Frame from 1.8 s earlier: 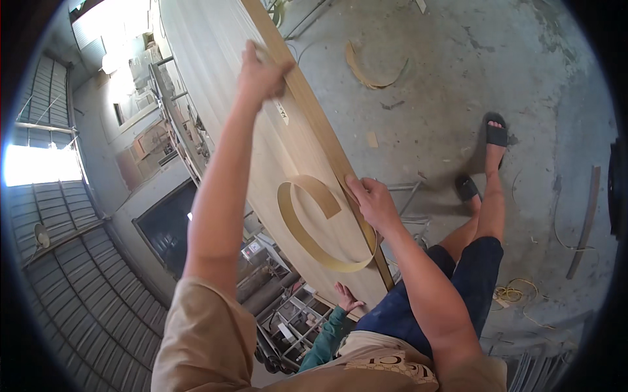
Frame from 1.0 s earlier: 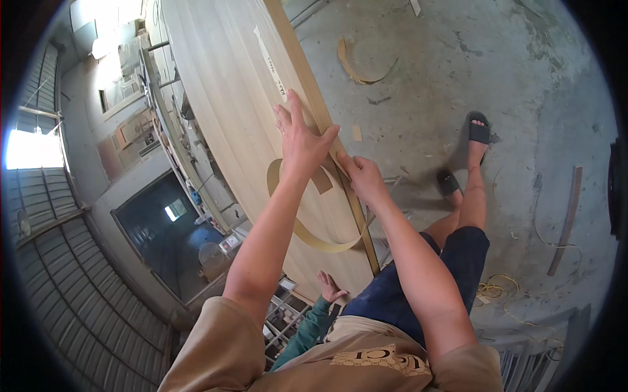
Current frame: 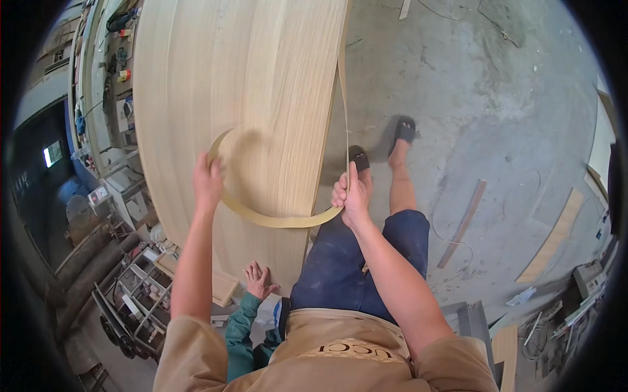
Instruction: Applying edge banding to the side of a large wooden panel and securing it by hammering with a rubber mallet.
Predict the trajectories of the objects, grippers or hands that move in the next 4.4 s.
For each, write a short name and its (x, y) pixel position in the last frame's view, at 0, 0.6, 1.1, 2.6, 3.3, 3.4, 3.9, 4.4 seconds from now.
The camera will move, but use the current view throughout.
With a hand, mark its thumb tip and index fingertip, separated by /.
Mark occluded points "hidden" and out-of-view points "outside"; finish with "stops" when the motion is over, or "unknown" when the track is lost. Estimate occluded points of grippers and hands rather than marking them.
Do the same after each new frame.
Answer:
long wood-veneer edge banding strip: (345, 113) (355, 185) (369, 207) (313, 250) (290, 239) (292, 238) (291, 200) (304, 214)
left hand: (215, 162)/(214, 157) (280, 283)/(287, 281) (287, 274)/(277, 265) (288, 226)/(271, 206) (284, 225)/(267, 203) (286, 226)/(269, 204) (280, 221)/(263, 199) (315, 207)/(331, 194)
right hand: (350, 162)/(341, 185) (366, 220)/(360, 239) (381, 245)/(378, 260) (318, 280)/(311, 287) (298, 279)/(290, 286) stops

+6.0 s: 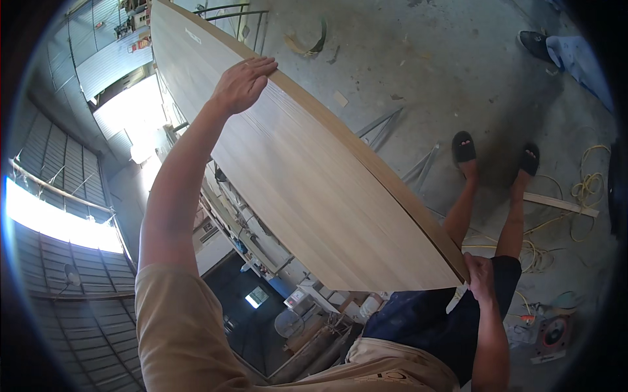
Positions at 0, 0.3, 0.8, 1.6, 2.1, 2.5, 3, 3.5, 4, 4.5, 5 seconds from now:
long wood-veneer edge banding strip: (332, 122) (336, 128) (358, 151) (344, 142) (366, 169) (377, 179) (378, 180) (354, 142) (354, 142) hidden hidden
left hand: (263, 74)/(273, 61) (287, 100)/(301, 84) (334, 153)/(356, 135) (377, 203)/(402, 188) (418, 244)/(436, 231) (442, 271)/(454, 256) (443, 277)/(456, 260) (448, 270)/(458, 247) (453, 240)/(442, 215) (494, 258)/(485, 237) (439, 278)/(444, 269)
right hand: (468, 255)/(464, 271) (464, 254)/(465, 272) (463, 255)/(463, 271) (461, 254)/(458, 267) (457, 254)/(456, 270) (455, 255)/(458, 270) (487, 270)/(491, 280) (523, 253)/(526, 261) (583, 245)/(583, 258) (587, 154)/(598, 174) (575, 120)/(587, 123)

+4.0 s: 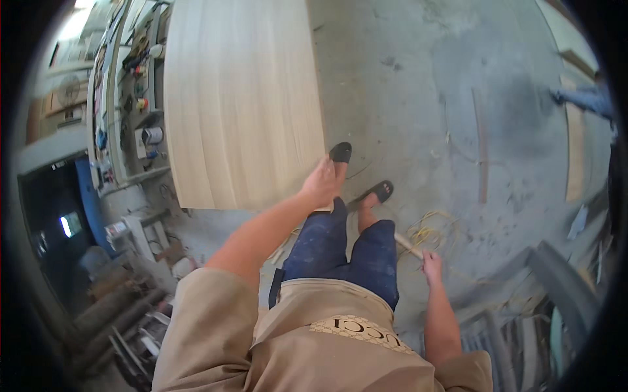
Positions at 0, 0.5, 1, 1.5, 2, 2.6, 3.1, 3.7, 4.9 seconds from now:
left hand: (335, 197)/(332, 178) (358, 224)/(354, 209) (322, 216)/(323, 214) (387, 313)/(384, 305) (338, 302)/(345, 296) (305, 336)/(313, 331) (293, 337)/(301, 332) (212, 286)/(213, 284) (124, 181)/(125, 180)
right hand: (424, 249)/(423, 259) (448, 176)/(451, 190) (445, 168)/(452, 174) (481, 224)/(477, 216) (425, 274)/(425, 265) (349, 314)/(352, 303) (292, 255)/(297, 259) (176, 206)/(181, 202) (160, 169)/(164, 170)

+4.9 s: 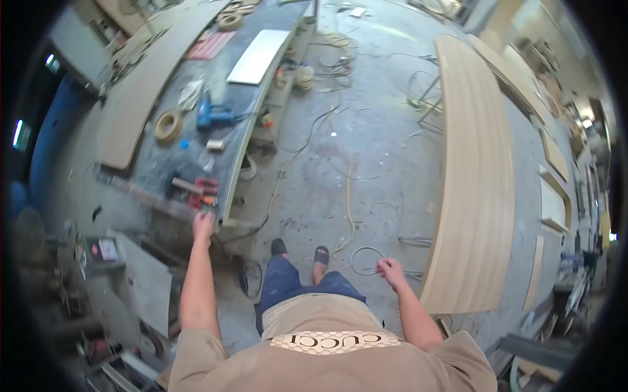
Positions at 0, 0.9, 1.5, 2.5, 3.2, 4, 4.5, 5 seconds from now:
black rubber mallet with wooden handle: (184, 185) (173, 183) (352, 256) (497, 368) (513, 311) (507, 312) (513, 306) (515, 300)
left hand: (210, 212)/(208, 211) (178, 193)/(177, 190) (343, 271)/(336, 273) (490, 342)/(486, 339) (495, 279)/(496, 269) stops
right hand: (380, 261)/(378, 263) (314, 334)/(311, 335) (390, 352)/(389, 349) (479, 374)/(475, 369) (502, 316)/(497, 321) (497, 315)/(494, 319) (503, 308)/(499, 313) (499, 305)/(495, 311)

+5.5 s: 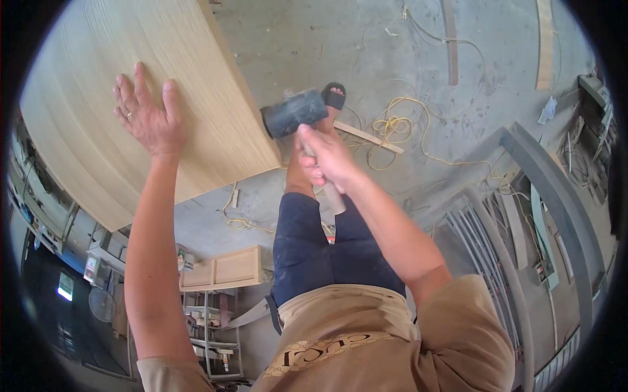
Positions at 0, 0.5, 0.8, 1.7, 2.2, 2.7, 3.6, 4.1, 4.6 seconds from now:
black rubber mallet with wooden handle: (305, 137) (308, 154) (301, 138) (310, 111) (293, 98) (318, 60) (304, 24) outside (277, 61)
left hand: (174, 81)/(140, 63) (170, 83)/(138, 66) (172, 83)/(139, 66) (178, 81)/(143, 65) (182, 76)/(145, 58) (178, 80)/(143, 63) (186, 77)/(152, 58) (188, 85)/(156, 64) (172, 89)/(144, 70)
right hand: (309, 124)/(305, 145) (314, 140)/(307, 161) (298, 133)/(293, 156) (315, 101)/(304, 124) (299, 80)/(291, 106) (317, 43)/(300, 69) outside/(288, 27) outside/(278, 8) (277, 43)/(272, 73)

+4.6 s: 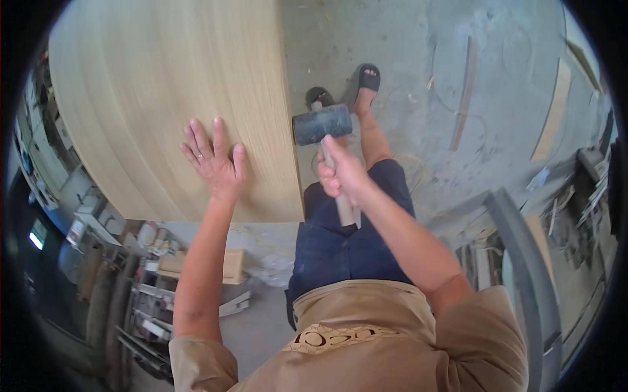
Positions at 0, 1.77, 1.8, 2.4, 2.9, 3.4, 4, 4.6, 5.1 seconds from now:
black rubber mallet with wooden handle: (329, 149) (345, 141) (351, 139) (353, 95) (339, 73) (327, 43) (323, 59) (324, 107) (316, 156)
left hand: (240, 141)/(217, 115) (236, 45)/(202, 17) (237, 44)/(203, 16) (237, 35)/(200, 12) unknown
right hand: (332, 136)/(322, 156) (353, 129)/(338, 149) (351, 128)/(336, 148) (351, 77)/(335, 100) (347, 53)/(333, 77) (336, 22)/(321, 47) (332, 40)/(317, 64) (327, 94)/(317, 119) (316, 143)/(309, 167)

